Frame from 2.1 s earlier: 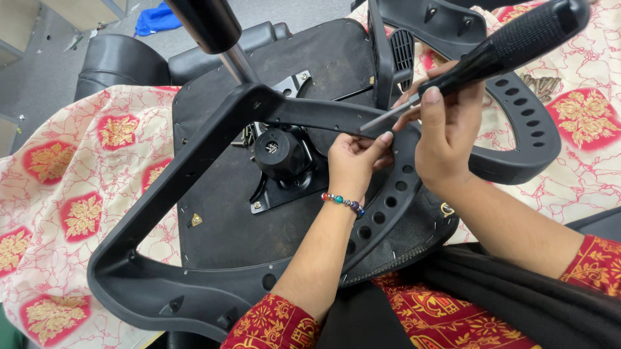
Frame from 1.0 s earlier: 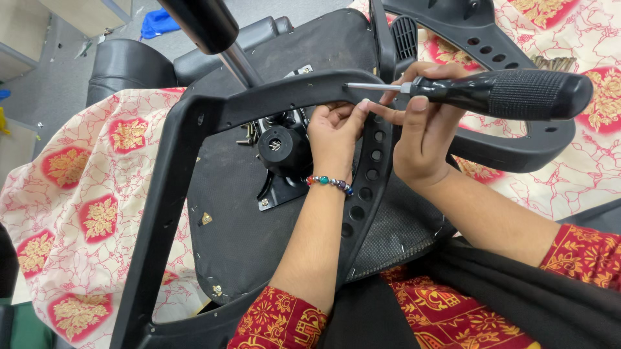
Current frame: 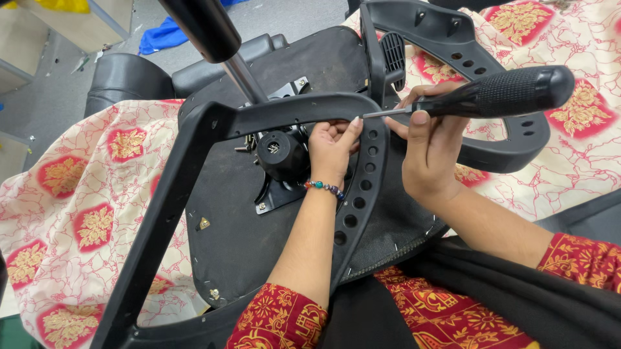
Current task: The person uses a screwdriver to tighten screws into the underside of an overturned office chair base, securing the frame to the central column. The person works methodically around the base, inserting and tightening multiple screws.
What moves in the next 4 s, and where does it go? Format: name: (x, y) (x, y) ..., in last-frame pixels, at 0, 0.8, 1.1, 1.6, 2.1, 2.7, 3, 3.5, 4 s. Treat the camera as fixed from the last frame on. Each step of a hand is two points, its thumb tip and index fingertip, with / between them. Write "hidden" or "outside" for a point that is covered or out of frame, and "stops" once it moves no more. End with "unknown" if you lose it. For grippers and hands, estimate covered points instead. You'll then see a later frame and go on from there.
black-handled screwdriver: (475, 99) (436, 111) (434, 112) (398, 88) (332, 95) (301, 116) (316, 115) (333, 103) (339, 92)
black plastic armrest frame with holes: (291, 111) (283, 123) (284, 123) (284, 120) (280, 125) (272, 133) (276, 131) (289, 132) (294, 127)
left hand: (357, 121)/(354, 120) (352, 132)/(346, 124) (351, 132)/(350, 130) (352, 134)/(350, 132) (355, 135)/(354, 132) (346, 136)/(355, 138) (352, 135)/(359, 142) (366, 137)/(364, 141) (370, 136)/(359, 140)
right hand: (417, 110)/(429, 95) (380, 126)/(393, 106) (379, 127)/(390, 104) (360, 118)/(365, 94) (334, 124)/(337, 101) (322, 138)/(318, 109) (327, 129)/(327, 108) (342, 129)/(354, 100) (337, 123)/(346, 104)

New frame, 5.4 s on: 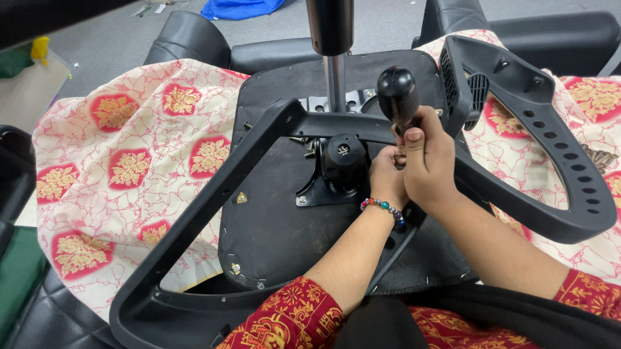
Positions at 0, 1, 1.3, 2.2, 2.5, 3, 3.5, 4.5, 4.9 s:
black-handled screwdriver: (399, 100) (393, 92) (429, 76) (381, 110) (419, 82) (413, 91) (424, 76) (416, 78) (404, 79)
left hand: (422, 155)/(409, 157) (418, 157)/(410, 157) (421, 155)/(410, 157) (413, 158)/(408, 157) (421, 157)/(411, 159) (415, 156)/(409, 156) (421, 152)/(410, 156) (416, 147)/(409, 144) (419, 149)/(409, 142)
right hand: (410, 125)/(403, 121) (403, 117)/(398, 110) (435, 101)/(407, 104) (400, 130)/(392, 120) (438, 97)/(403, 110) (418, 118)/(409, 112) (438, 97)/(402, 104) (422, 112)/(406, 101) (420, 100)/(391, 111)

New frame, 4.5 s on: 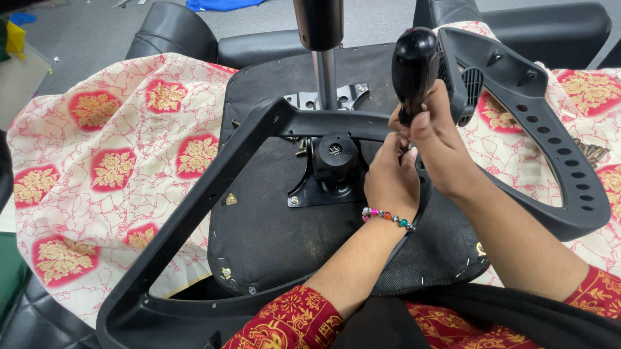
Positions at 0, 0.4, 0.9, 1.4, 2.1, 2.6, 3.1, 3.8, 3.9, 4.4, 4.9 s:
black-handled screwdriver: (414, 78) (401, 79) (408, 73) (375, 97) (400, 72) (526, 78) (533, 100) (548, 108) (548, 112) (548, 105) (552, 111)
left hand: (413, 148)/(405, 145) (416, 150)/(405, 143) (412, 148)/(402, 145) (408, 155)/(400, 145) (413, 150)/(403, 149) (414, 149)/(407, 151) (410, 143)/(406, 146) (421, 164)/(418, 146) (424, 167)/(417, 149) stops
right hand: (421, 114)/(403, 102) (419, 102)/(387, 112) (427, 95)/(392, 109) (409, 108)/(378, 122) (397, 118)/(398, 102) (481, 110)/(471, 99) (472, 127)/(474, 110) (475, 129)/(487, 111) (475, 131)/(487, 112) (484, 125)/(494, 109) (500, 125)/(503, 112)

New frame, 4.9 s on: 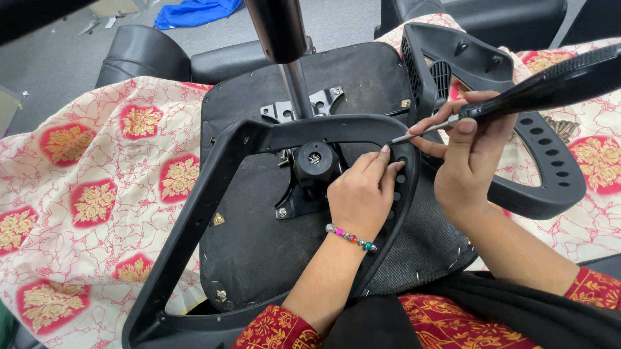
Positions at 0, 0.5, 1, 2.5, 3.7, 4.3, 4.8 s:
black-handled screwdriver: (514, 99) (516, 107) (521, 112) (418, 76) (432, 58) (431, 81) (417, 76)
left hand: (397, 162)/(389, 148) (398, 167)/(361, 128) (396, 168)/(355, 117) (390, 148)/(391, 149) (393, 150)/(387, 157) (408, 150)/(386, 158) (402, 151)/(387, 158)
right hand: (467, 117)/(469, 104) (433, 120)/(468, 105) (441, 120)/(473, 108) (389, 116)/(403, 97) (410, 96)/(392, 83) (402, 116)/(394, 91) (407, 110)/(395, 95)

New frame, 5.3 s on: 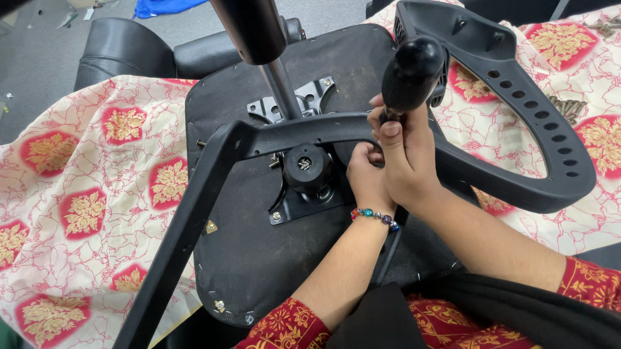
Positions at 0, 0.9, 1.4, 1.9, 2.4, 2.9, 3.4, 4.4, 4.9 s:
black-handled screwdriver: (408, 82) (410, 67) (393, 46) (398, 50) (388, 51) (372, 49) (347, 108) (342, 84) (442, 44)
black plastic armrest frame with holes: (309, 130) (309, 130) (309, 131) (305, 129) (305, 128) (306, 128) (295, 130) (300, 131) (309, 127)
left hand: (399, 146)/(384, 155) (398, 148)/(377, 152) (397, 147)/(376, 153) (396, 143)/(375, 149) (399, 143)/(375, 145) (397, 146)/(375, 148) (390, 145)/(377, 152) (387, 140)/(378, 146) (382, 137)/(380, 147)
right hand: (386, 118)/(380, 101) (403, 115)/(381, 98) (402, 83)/(382, 80) (410, 71)/(374, 87) (416, 60)/(368, 93) (397, 69)/(357, 93) (384, 100)/(352, 118) (372, 109)/(361, 100) (402, 100)/(405, 74)

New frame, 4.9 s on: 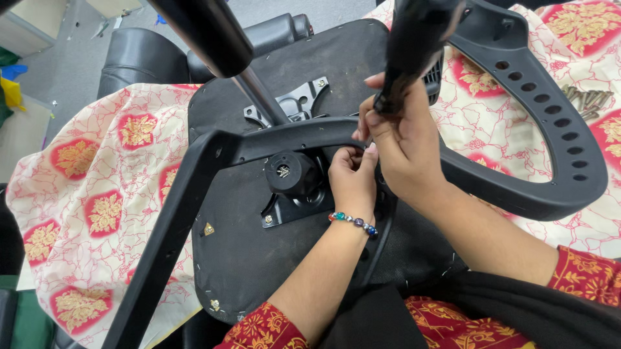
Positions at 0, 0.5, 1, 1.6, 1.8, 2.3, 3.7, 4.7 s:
black-handled screwdriver: (412, 50) (499, 112) (481, 126) (461, 112) (460, 112) (446, 123) (442, 113) (442, 113)
black plastic armrest frame with holes: (296, 136) (298, 135) (298, 134) (295, 136) (290, 139) (285, 146) (283, 150) (280, 156)
left hand: (372, 144)/(371, 153) (370, 142)/(354, 151) (372, 141)/(363, 149) (371, 142)/(364, 150) (370, 156)/(361, 160) (285, 174)/(278, 175) (275, 178)/(272, 180) (260, 196)/(249, 202)
right hand: (373, 113)/(375, 85) (413, 106)/(433, 91) (407, 119)/(423, 107) (388, 114)/(402, 103) (387, 116)/(402, 106) (379, 124)/(395, 114) (379, 124)/(388, 116) (376, 124)/(385, 119)

